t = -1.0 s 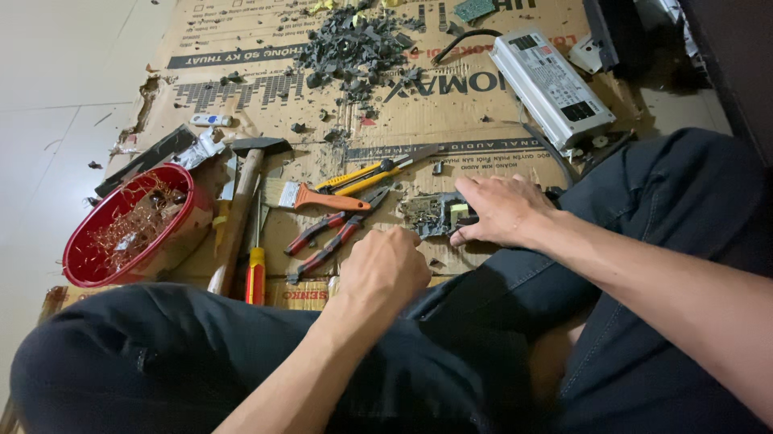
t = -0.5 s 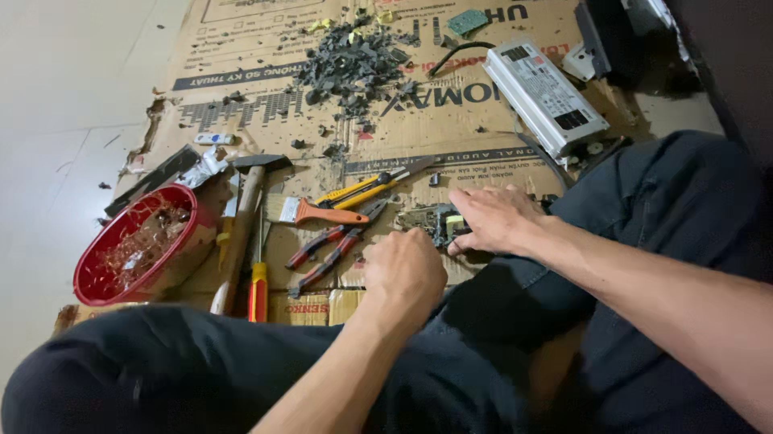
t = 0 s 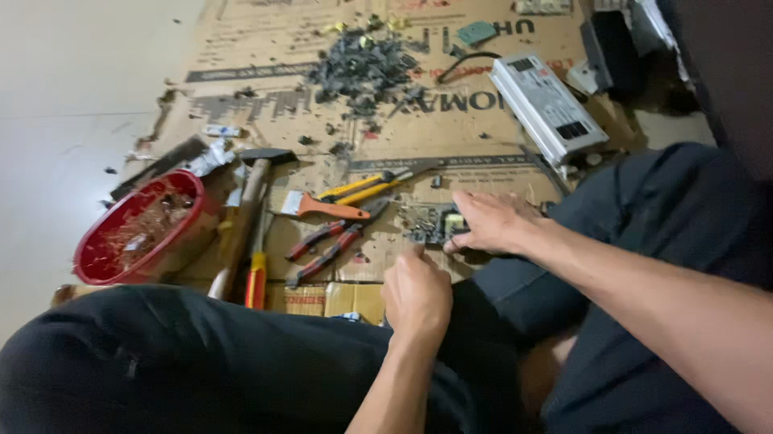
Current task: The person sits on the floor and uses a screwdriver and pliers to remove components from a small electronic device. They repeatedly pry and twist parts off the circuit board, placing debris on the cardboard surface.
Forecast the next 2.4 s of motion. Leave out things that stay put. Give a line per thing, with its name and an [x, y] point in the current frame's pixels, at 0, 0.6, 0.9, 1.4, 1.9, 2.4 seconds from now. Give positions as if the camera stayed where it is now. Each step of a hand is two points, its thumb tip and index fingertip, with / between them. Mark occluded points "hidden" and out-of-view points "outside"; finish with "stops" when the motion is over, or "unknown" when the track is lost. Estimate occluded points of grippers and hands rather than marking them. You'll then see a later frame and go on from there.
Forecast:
small screwdriver: [419, 251] [403, 237] [407, 238] [415, 240] [407, 245] hidden
left hand: [418, 261]/[425, 256] [395, 248]/[409, 251] [406, 259]/[405, 262] [419, 279]/[413, 251] [401, 255]/[409, 253] [407, 260]/[412, 258]

